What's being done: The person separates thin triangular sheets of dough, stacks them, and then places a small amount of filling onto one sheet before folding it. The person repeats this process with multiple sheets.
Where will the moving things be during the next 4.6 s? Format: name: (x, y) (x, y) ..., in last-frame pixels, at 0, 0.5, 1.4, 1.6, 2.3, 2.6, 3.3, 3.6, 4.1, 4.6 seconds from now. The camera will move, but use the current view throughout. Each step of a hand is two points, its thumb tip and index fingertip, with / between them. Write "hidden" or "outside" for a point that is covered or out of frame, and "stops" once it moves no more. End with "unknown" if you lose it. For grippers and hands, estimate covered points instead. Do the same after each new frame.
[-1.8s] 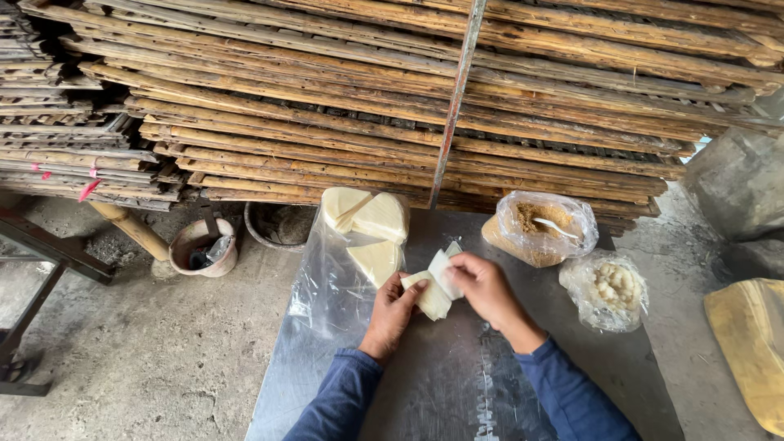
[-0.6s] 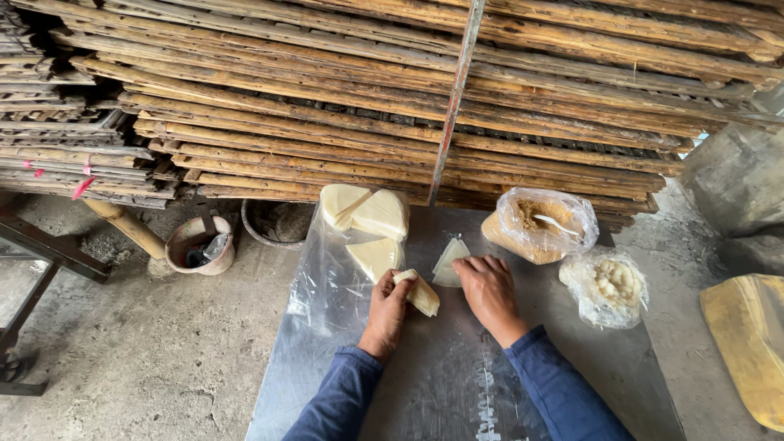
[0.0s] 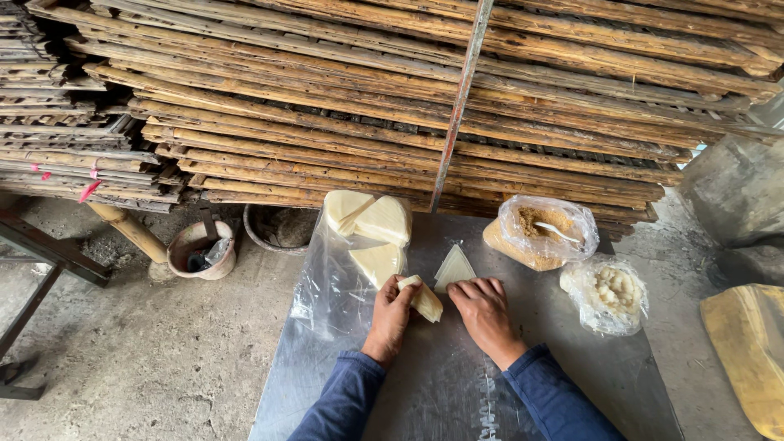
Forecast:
thin triangular dough sheet: hidden hidden hidden hidden hidden hidden (455, 297) (497, 271) (456, 275) (459, 277)
left hand: (416, 281)/(416, 287) (420, 283)/(419, 288) (431, 290)/(431, 291) (434, 292)/(431, 293) (439, 296)/(435, 292) (430, 292)/(433, 295) (435, 294)/(433, 295) (427, 288)/(425, 292) (420, 286)/(418, 289) (421, 285)/(420, 289)
right hand: (458, 299)/(450, 287) (462, 284)/(460, 272) (445, 300)/(446, 289) (446, 299)/(447, 290) (450, 294)/(447, 289) (450, 297)/(445, 285) (454, 294)/(449, 287) (506, 260)/(503, 256) (463, 293)/(454, 280) (455, 305)/(449, 293)

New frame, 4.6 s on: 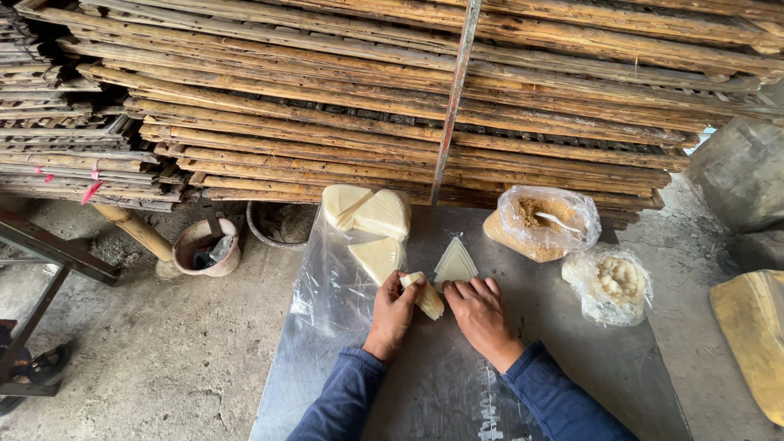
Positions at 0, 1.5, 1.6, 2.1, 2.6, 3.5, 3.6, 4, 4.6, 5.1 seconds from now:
thin triangular dough sheet: hidden hidden hidden (473, 269) (455, 272) stops
thin triangular dough sheet: hidden hidden hidden hidden hidden hidden hidden hidden (451, 288) (485, 254)
left hand: (420, 279)/(419, 283) (432, 285)/(435, 286) (435, 287)/(435, 287) (428, 282)/(425, 287) (415, 277)/(413, 281) (415, 276)/(414, 281) (417, 276)/(414, 281) (426, 280)/(430, 283) (434, 286)/(436, 285) (418, 277)/(421, 278)
right hand: (455, 298)/(448, 286) (450, 288)/(449, 284) (451, 289)/(450, 284) (487, 263)/(484, 256) (459, 285)/(452, 275) (452, 307)/(450, 300) (454, 311)/(453, 303) (443, 303)/(446, 280) (456, 285)/(452, 281) (503, 254)/(504, 248)

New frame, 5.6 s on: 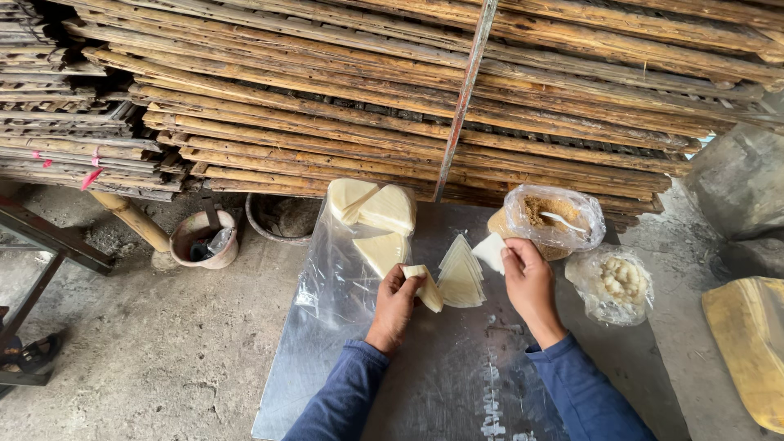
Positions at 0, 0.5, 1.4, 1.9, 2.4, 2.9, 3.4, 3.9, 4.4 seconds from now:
small stack of triangular dough sheets: (425, 288) (425, 287) (426, 287) (446, 289) (446, 295) (447, 297) (447, 298) (433, 292) (415, 280)
thin triangular dough sheet: (491, 252) (455, 274) (464, 275) (472, 278) stops
thin triangular dough sheet: hidden hidden hidden hidden hidden hidden (453, 288) (493, 263) (490, 263)
left hand: (420, 274)/(423, 275) (420, 274)/(423, 275) (421, 275)/(425, 272) (434, 286)/(444, 281) (440, 290)/(442, 285) (443, 292)/(443, 289) (443, 294)/(441, 292) (419, 282)/(422, 280) (399, 272)/(401, 268)
right hand: (505, 253)/(505, 246) (466, 301)/(456, 285) (454, 308)/(454, 300) (450, 306)/(458, 285) (457, 300)/(458, 288) (457, 300)/(462, 291) (459, 297)/(457, 294) (516, 259)/(515, 258) (495, 271)/(495, 262)

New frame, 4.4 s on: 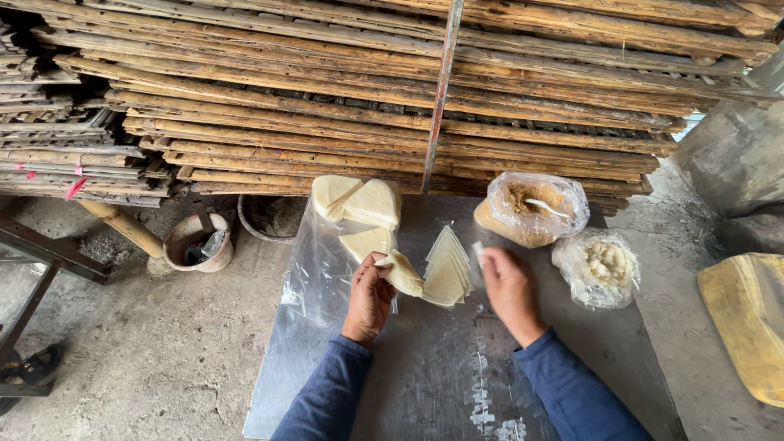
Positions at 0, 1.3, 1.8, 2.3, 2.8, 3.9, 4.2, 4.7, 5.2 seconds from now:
small stack of triangular dough sheets: (403, 274) (402, 276) (406, 275) (405, 276) (405, 276) (406, 277) (417, 281) (433, 300) (402, 275)
thin triangular dough sheet: (479, 255) (446, 277) (466, 270) (445, 281) (446, 275) (445, 278) (442, 294) stops
thin triangular dough sheet: hidden hidden hidden hidden hidden hidden hidden (448, 283) (474, 257)
left hand: (386, 267)/(388, 263) (387, 268)/(389, 263) (390, 266)/(392, 263) (390, 265)/(393, 263) (390, 266)/(393, 263) (390, 268)/(394, 264) (405, 271)/(408, 270) (431, 291)/(430, 288) (390, 262)/(388, 264)
right hand: (484, 262)/(483, 254) (443, 310)/(437, 297) (475, 266)/(473, 261) (457, 286)/(453, 276) (449, 308)/(439, 295) (431, 313)/(436, 297) (453, 290)/(456, 272) (454, 286)/(447, 283) (479, 268)/(480, 259)

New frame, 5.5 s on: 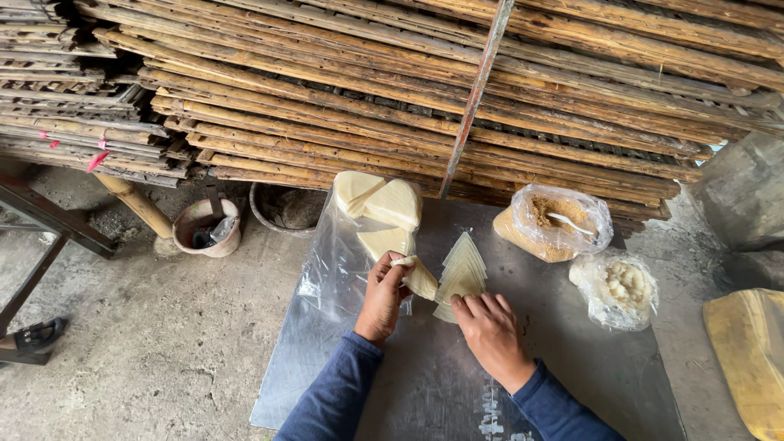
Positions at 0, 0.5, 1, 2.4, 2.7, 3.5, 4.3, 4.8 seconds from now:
small stack of triangular dough sheets: (419, 277) (420, 278) (421, 279) (449, 295) (450, 299) (447, 294) (447, 297) (434, 289)
thin triangular dough sheet: (459, 293) (461, 295) (462, 296) (470, 320) stops
thin triangular dough sheet: hidden hidden hidden hidden hidden hidden (458, 293) (482, 278)
left hand: (408, 263)/(407, 266) (410, 263)/(409, 267) (412, 264)/(411, 267) (449, 293)/(449, 286) (447, 293)/(447, 287) (451, 295)/(447, 285) (452, 293)/(448, 290) (431, 272)/(427, 277)
right hand: (464, 314)/(456, 298) (453, 329)/(449, 316) (451, 333)/(447, 322) (457, 310)/(464, 291) (471, 296)/(468, 289) (464, 301)/(462, 295) (454, 311)/(460, 291) (499, 275)/(494, 272)

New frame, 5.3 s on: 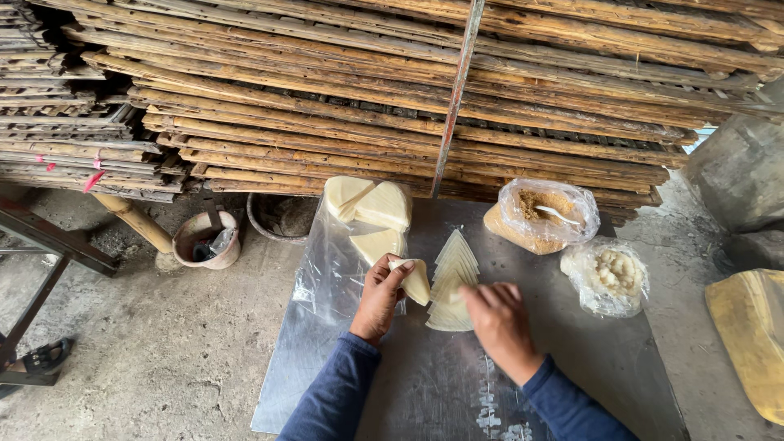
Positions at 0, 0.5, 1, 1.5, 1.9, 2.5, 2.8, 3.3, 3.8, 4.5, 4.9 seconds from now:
small stack of triangular dough sheets: (414, 281) (413, 281) (415, 283) (415, 282) (418, 284) (415, 283) (415, 283) (415, 283) (415, 283) (432, 284) (444, 290)
thin triangular dough sheet: (459, 295) (451, 305) (451, 303) (465, 303) (496, 280) (450, 305) (450, 303) (450, 305) (450, 305) (443, 321) (443, 321)
left hand: (408, 264)/(406, 269) (409, 264)/(407, 270) (410, 266)/(408, 272) (410, 265)/(408, 271) (414, 265)/(412, 272) (411, 266)/(409, 273) (411, 265)/(409, 272) (410, 266)/(409, 272) (410, 265)/(410, 272) (420, 269)/(425, 270) (445, 300)/(446, 290)
right hand: (465, 297)/(462, 288) (453, 328)/(446, 310) (451, 331)/(446, 316) (476, 305)/(472, 299) (498, 274)/(497, 267) (455, 316)/(451, 304) (453, 323)/(449, 309) (449, 329)/(445, 314) (447, 327)/(444, 317) (452, 313)/(459, 290) (452, 309)/(460, 286)

